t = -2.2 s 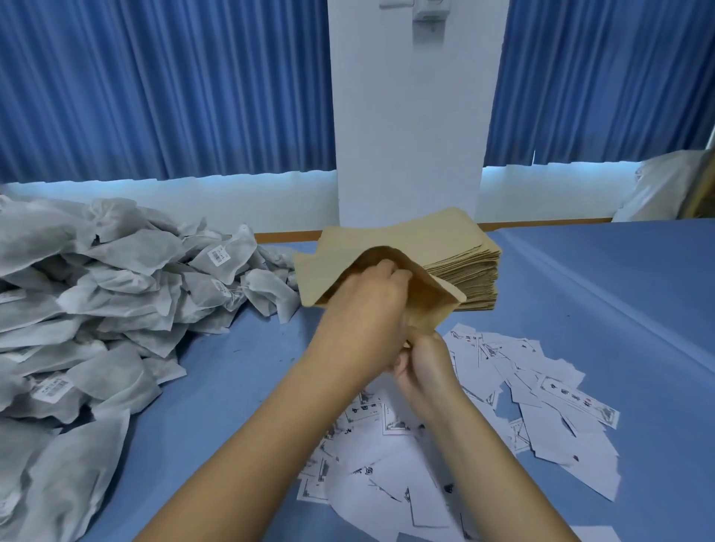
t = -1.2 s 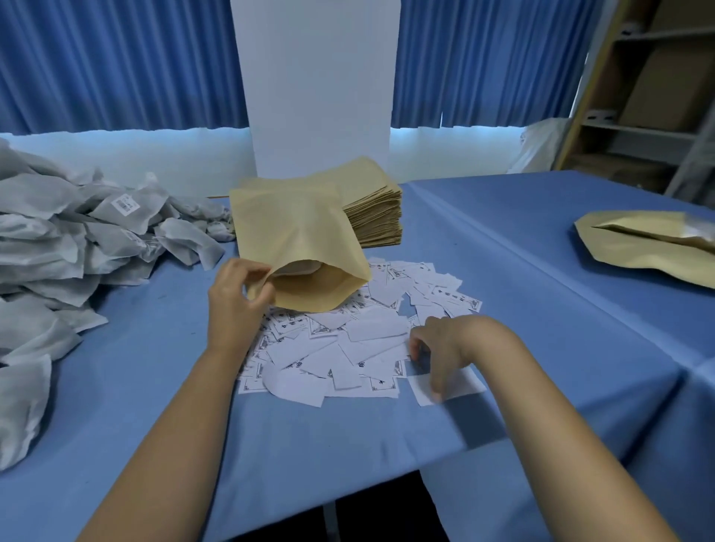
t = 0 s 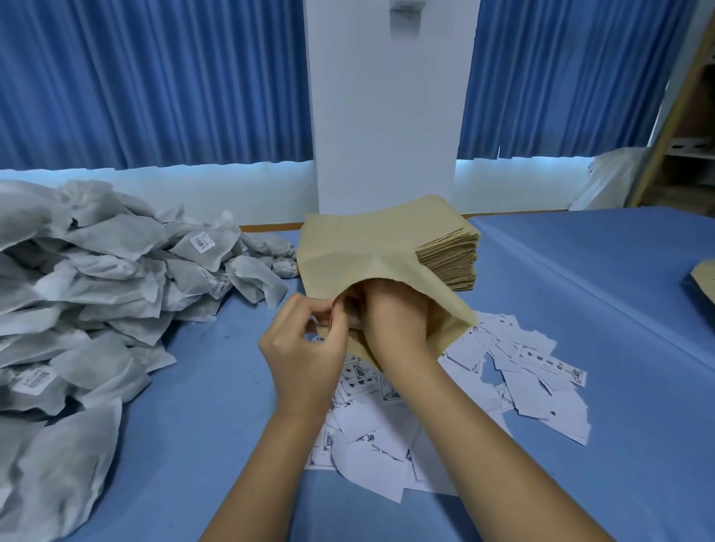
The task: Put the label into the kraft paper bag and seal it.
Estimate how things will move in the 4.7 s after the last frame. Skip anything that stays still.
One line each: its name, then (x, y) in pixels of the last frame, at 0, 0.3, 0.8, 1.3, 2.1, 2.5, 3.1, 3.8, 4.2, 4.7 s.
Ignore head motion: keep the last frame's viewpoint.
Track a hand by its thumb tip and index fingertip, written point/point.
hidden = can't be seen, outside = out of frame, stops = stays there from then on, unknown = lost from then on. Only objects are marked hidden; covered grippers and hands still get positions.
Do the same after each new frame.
kraft paper bag: (369, 272) (348, 264) (354, 282) (360, 287) (358, 290) (355, 295) (349, 294) (317, 298) (322, 301) (331, 302)
white printed paper label: (398, 336) (351, 295) hidden hidden hidden hidden hidden hidden hidden hidden
left hand: (329, 303)/(333, 318) (300, 298)/(306, 298) (292, 285)/(247, 290) (317, 315)/(318, 314) (349, 340)/(348, 336) (340, 335)/(339, 321) (354, 329)/(352, 323) (344, 328)/(333, 328) (362, 337)/(358, 338) (365, 338)/(357, 338)
right hand: (360, 286)/(359, 278) (391, 288)/(375, 275) (399, 313)/(393, 312) (394, 313)/(393, 312) (379, 320)/(377, 329) (378, 329)/(377, 333) (381, 329)/(379, 323) (389, 330)/(385, 337) (383, 335)/(382, 344) (381, 336)/(384, 339)

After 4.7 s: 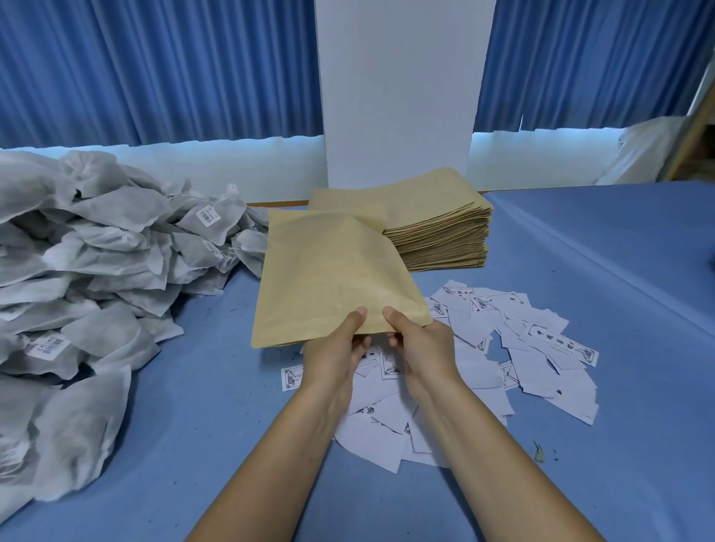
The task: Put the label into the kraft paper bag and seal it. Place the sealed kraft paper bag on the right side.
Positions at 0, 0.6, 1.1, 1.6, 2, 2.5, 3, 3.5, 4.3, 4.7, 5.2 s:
kraft paper bag: (333, 276) (352, 274) (366, 269) (371, 268) (342, 269) (344, 265) (503, 190) outside (710, 247) stops
kraft paper bag: (404, 199) (404, 199) (404, 199) (404, 199) (404, 199) (404, 199) (404, 199) (404, 199) (404, 199) (399, 198) (414, 185)
left hand: (367, 313)/(359, 313) (356, 310)/(352, 308) (338, 304)/(330, 299) (308, 302)/(317, 305) (369, 307)/(370, 307) (278, 288)/(289, 299) (405, 233)/(418, 237) outside/(709, 270) (407, 239)/(402, 240) (409, 236)/(395, 213) (380, 225)/(388, 220)
right hand: (384, 311)/(387, 315) (379, 315)/(381, 310) (392, 304)/(391, 298) (408, 301)/(398, 305) (405, 300)/(397, 316) (401, 302)/(393, 306) (583, 274)/(584, 244) outside (424, 300)/(414, 302) (424, 301)/(409, 305) (483, 232)/(445, 250)

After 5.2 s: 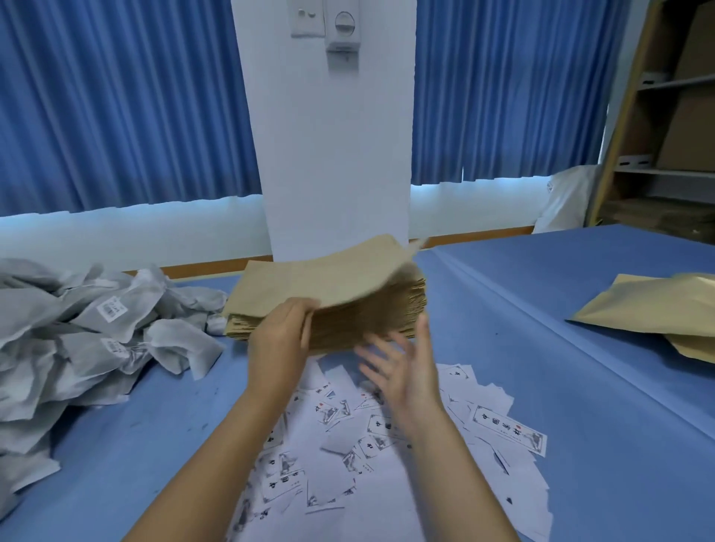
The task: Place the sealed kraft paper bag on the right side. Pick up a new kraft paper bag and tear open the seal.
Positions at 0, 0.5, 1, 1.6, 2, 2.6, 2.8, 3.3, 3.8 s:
kraft paper bag: (322, 279) (269, 377) (215, 367) (251, 365) (248, 368) (255, 339) (255, 351) (283, 354) (229, 348)
left hand: (303, 312)/(311, 305) (227, 381)/(213, 357) (251, 387)/(267, 384) (279, 398)/(293, 403) (284, 399)/(282, 376) (307, 415)/(293, 392) (298, 413)/(304, 404) (282, 419)/(298, 431) (226, 412)/(251, 365)
right hand: (410, 315)/(377, 331) (376, 388)/(372, 389) (327, 382)/(343, 404) (301, 415)/(298, 400) (307, 410)/(301, 401) (314, 412)/(313, 410) (309, 410)/(307, 412) (318, 396)/(321, 388) (336, 337)/(310, 327)

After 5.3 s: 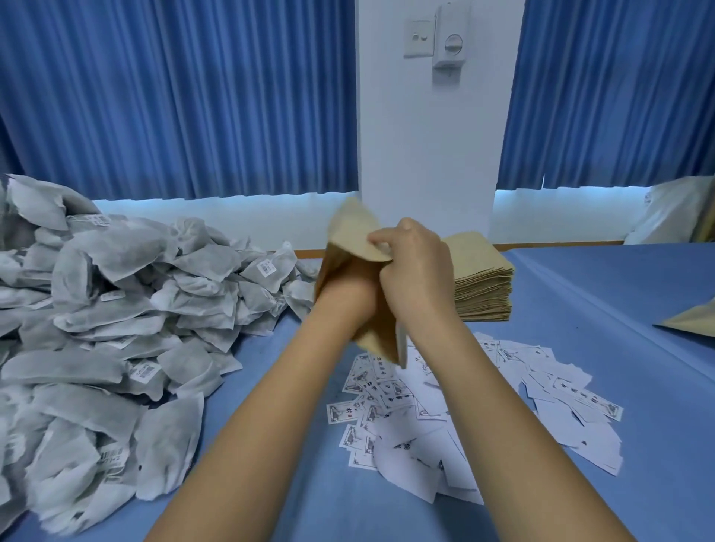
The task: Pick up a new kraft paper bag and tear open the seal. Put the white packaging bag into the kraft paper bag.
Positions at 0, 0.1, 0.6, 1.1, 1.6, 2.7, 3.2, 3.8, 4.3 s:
kraft paper bag: (355, 246) (390, 218) (410, 241) (395, 241) (379, 249) (411, 256) (388, 272) (383, 279) (412, 276)
white packaging bag: (299, 297) (299, 297) (308, 293) (329, 319) (404, 338) hidden hidden hidden hidden
white packaging bag with barcode: (270, 268) (270, 268) (270, 268) (270, 268) (270, 268) (270, 268) (270, 268) (319, 309) (319, 295)
right hand: (399, 259)/(367, 236) (427, 231)/(398, 201) (425, 233)/(399, 218) (414, 239)/(383, 222) (413, 256)/(377, 239) (437, 222)/(395, 216) (423, 243)/(385, 231) (417, 259)/(378, 244) (442, 249)/(403, 221)

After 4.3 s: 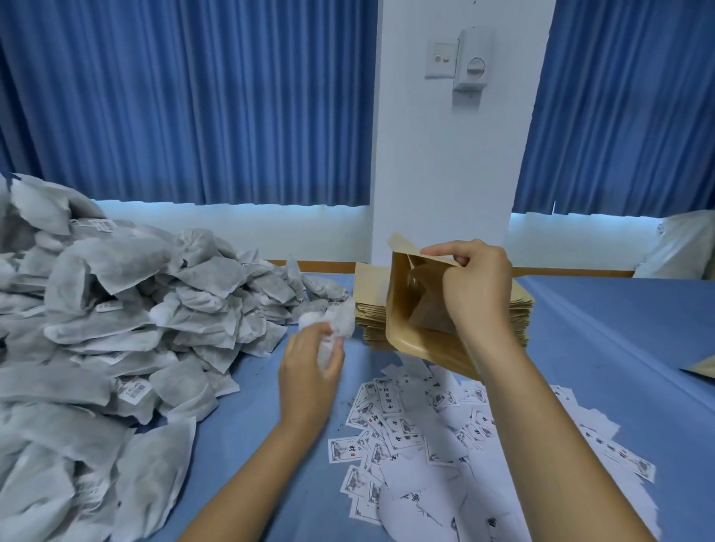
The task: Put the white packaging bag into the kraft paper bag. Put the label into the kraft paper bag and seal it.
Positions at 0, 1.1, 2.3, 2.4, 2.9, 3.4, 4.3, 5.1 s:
kraft paper bag: (430, 307) (386, 328) (395, 357) (397, 349) (377, 319) (331, 326) (371, 307) (372, 296)
white printed paper label: hidden hidden hidden hidden hidden (432, 444) (466, 336) hidden
left hand: (337, 336)/(331, 327) (413, 318)/(413, 304) (371, 362)/(380, 357) (388, 355)/(394, 336) (315, 285)/(342, 266) (318, 354)/(326, 325) (327, 289)/(332, 302) (331, 280)/(338, 311)
right hand: (464, 281)/(424, 248) (422, 299)/(410, 304) (411, 299)/(396, 297) (409, 293)/(391, 291) (360, 277)/(341, 261) (412, 438)/(433, 429) (478, 322)/(477, 320) (389, 341)/(390, 341)

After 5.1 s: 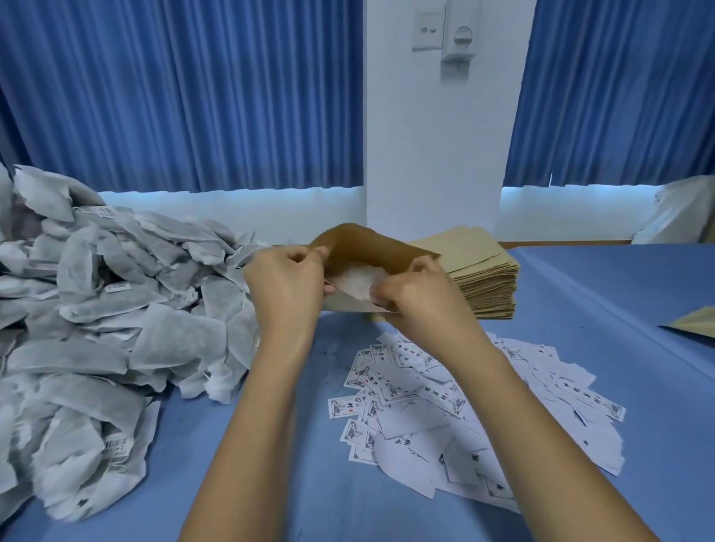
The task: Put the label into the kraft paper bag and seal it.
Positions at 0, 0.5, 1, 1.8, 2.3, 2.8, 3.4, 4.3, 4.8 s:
kraft paper bag: (360, 263) (373, 243) (403, 226) (413, 291) (409, 300) (405, 304) (408, 309) (430, 306) (427, 308)
left hand: (320, 249)/(328, 276) (314, 229)/(326, 221) (326, 232)/(354, 204) (396, 325)/(398, 326) (418, 335)/(411, 334) (414, 338)/(403, 333) (426, 347)/(418, 341) (385, 339)/(387, 342) (408, 344)/(400, 344)
right hand: (377, 304)/(378, 304) (400, 276)/(411, 211) (481, 220)/(466, 220) (469, 330)/(457, 325) (445, 346)/(452, 344) (441, 340)/(443, 340) (426, 347)/(427, 348) (423, 344)/(431, 334) (419, 346)/(423, 339)

